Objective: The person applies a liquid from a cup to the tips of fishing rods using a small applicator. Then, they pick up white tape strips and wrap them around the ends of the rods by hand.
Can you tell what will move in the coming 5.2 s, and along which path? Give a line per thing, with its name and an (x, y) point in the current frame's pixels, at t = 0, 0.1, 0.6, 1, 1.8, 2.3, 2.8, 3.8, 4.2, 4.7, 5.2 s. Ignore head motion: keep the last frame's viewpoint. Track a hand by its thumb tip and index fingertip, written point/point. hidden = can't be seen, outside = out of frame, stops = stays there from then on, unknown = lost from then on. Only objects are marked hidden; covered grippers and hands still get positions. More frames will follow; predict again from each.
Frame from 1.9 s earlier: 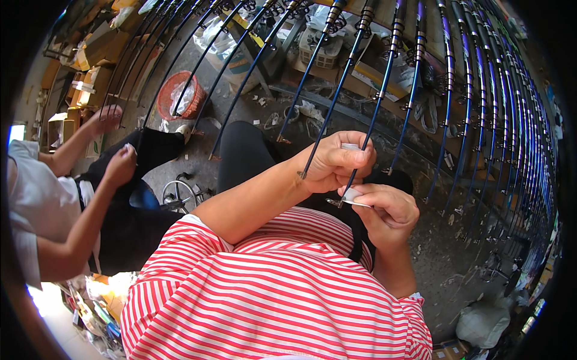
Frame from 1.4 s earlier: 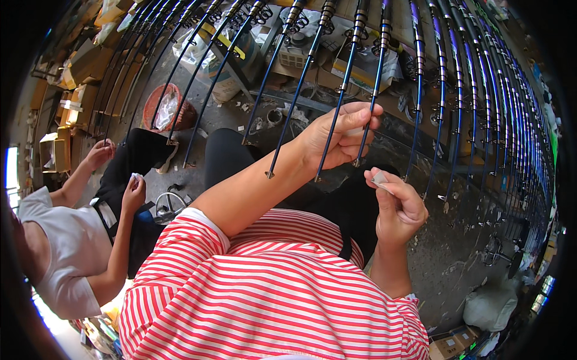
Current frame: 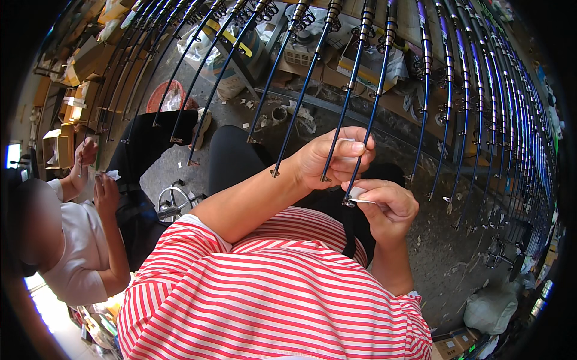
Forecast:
blue fishing rod: (427, 86) (427, 86) (427, 86) (432, 95) (434, 122) (434, 123) (429, 120) (421, 116) stops
blue fishing rod: (450, 94) (450, 94) (450, 94) (450, 94) (450, 94) (450, 94) (450, 94) (442, 112) (445, 116) (446, 123) (445, 123)
small folded white applicator: (358, 194) (357, 194) (356, 192) (400, 202) (401, 205) (395, 211) (393, 212) (423, 210) (404, 239) (417, 222) (411, 222)
bunch of white strips: (346, 144) (345, 144) (348, 141) (384, 150) (384, 177) (385, 179) (383, 171) (403, 162) (409, 164) (404, 188) (403, 189)
left hand: (354, 146)/(368, 145) (355, 145)/(366, 145) (353, 141)/(362, 145) (393, 128)/(408, 134) (393, 167)/(410, 163) (391, 172)/(409, 168) (393, 172)/(401, 173) (414, 140)/(423, 149) (422, 161)/(431, 161) (412, 181)/(426, 178) (413, 184)/(423, 183)
right hand: (358, 200)/(361, 197) (358, 199)/(361, 196) (356, 197)/(360, 195) (397, 210)/(402, 208) (400, 214)/(405, 210) (396, 216)/(400, 213) (394, 216)/(399, 213) (417, 217)/(423, 216) (403, 243)/(409, 241) (416, 228)/(421, 225) (409, 228)/(416, 225)

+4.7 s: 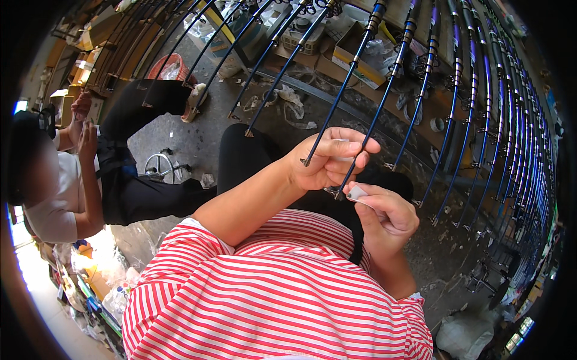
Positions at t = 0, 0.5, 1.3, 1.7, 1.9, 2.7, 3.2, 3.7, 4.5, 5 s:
small folded white applicator: (356, 193) (349, 193) (345, 194) (347, 194) (346, 195) (362, 156) (359, 175) (356, 194) (398, 235) (408, 234)
bunch of white strips: (342, 151) (340, 152) (341, 146) (342, 145) (343, 144) hidden hidden hidden (372, 224) (373, 221)
left hand: (351, 144)/(372, 145) (353, 147)/(368, 150) (353, 152)/(363, 154) (352, 151)/(360, 152) (353, 153)/(362, 154) (309, 138)/(309, 148) (323, 159)/(336, 171) (357, 170)/(370, 185) (395, 228)/(391, 226) (406, 236)/(404, 231)
right hand: (355, 202)/(361, 198) (347, 201)/(355, 197) (345, 203)/(351, 197) (346, 202)/(354, 198) (347, 202)/(353, 198) (365, 168)/(368, 160) (320, 190)/(319, 178) (361, 205)/(359, 203) (410, 235)/(412, 227) (416, 235)/(420, 234)

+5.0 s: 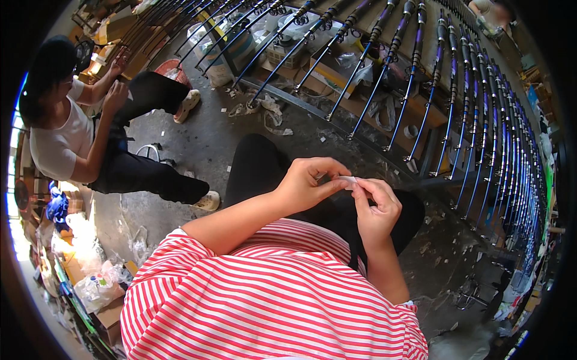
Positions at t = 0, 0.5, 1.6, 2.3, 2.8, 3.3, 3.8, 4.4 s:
blue fishing rod: (332, 42) (332, 42) (329, 39) (315, 43) (313, 41) (309, 40) (306, 39) (323, 48)
small folded white applicator: (347, 182) (338, 172) (315, 158) (295, 146) (291, 149) (290, 149) (289, 148) (305, 144)
bunch of white strips: (310, 170) (311, 168) (307, 89) (287, 116) (287, 117) (286, 117) (285, 110) (295, 110)
left hand: (344, 183)/(342, 178) (334, 174)/(331, 174) (312, 69)/(328, 71) (292, 104)/(312, 101) (292, 105)/(312, 102) (294, 104)/(308, 103) (295, 103)/(307, 104) (294, 85)/(309, 103)
right hand: (357, 185)/(359, 180) (339, 182)/(344, 178) (314, 168)/(321, 158) (294, 158)/(298, 150) (288, 160)/(294, 152) (287, 159)/(291, 152) (286, 158)/(290, 151) (302, 157)/(309, 148)

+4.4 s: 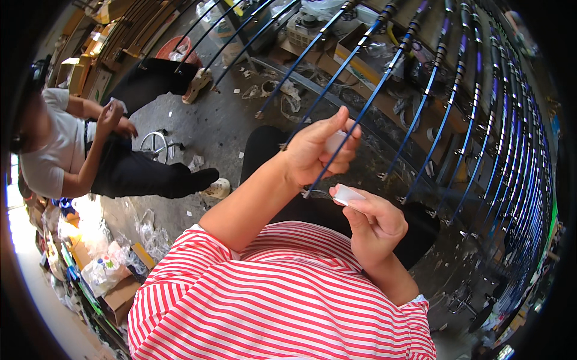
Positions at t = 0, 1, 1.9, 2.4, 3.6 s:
blue fishing rod: (433, 76) (431, 99) (429, 98) (429, 99) (424, 98)
blue fishing rod: (455, 88) (455, 88) (455, 88) (455, 88) (450, 116)
small folded white applicator: (347, 194) (368, 209) (365, 213) (365, 214) (414, 219)
bunch of white strips: (336, 142) (365, 169) (364, 165) (367, 166) (403, 163)
left hand: (338, 109)/(355, 135) (376, 164)/(391, 167) (376, 169)/(386, 172) (378, 173)/(384, 174) (416, 153)/(425, 161)
right hand: (341, 209)/(351, 202) (364, 222)/(371, 215) (360, 223)/(367, 218) (361, 224)/(368, 219) (407, 230)/(413, 226)

